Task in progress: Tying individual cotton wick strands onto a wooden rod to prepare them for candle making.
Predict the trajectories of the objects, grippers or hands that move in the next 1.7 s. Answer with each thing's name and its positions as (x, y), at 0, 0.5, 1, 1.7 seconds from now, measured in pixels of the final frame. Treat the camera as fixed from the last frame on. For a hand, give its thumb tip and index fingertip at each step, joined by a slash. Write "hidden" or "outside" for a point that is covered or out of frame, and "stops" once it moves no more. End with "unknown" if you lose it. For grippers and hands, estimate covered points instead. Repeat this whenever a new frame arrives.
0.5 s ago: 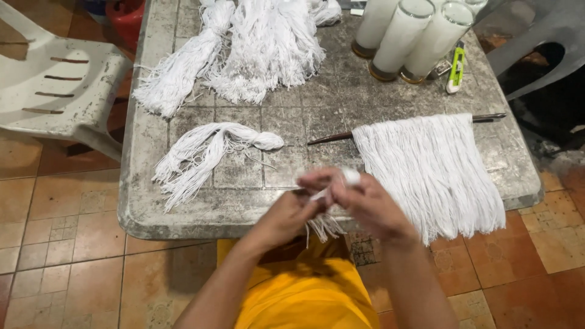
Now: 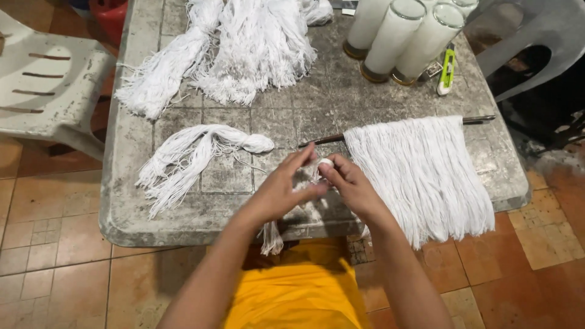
small bundle of white cotton wick strands: (294, 199) (292, 193) (285, 189) (285, 189)
left hand: (328, 199)/(314, 150) (308, 165)/(307, 158) (291, 140)/(284, 138) (291, 135)/(287, 132)
right hand: (321, 167)/(315, 171) (337, 149)/(336, 138) (341, 139)/(342, 130) (339, 137)/(342, 128)

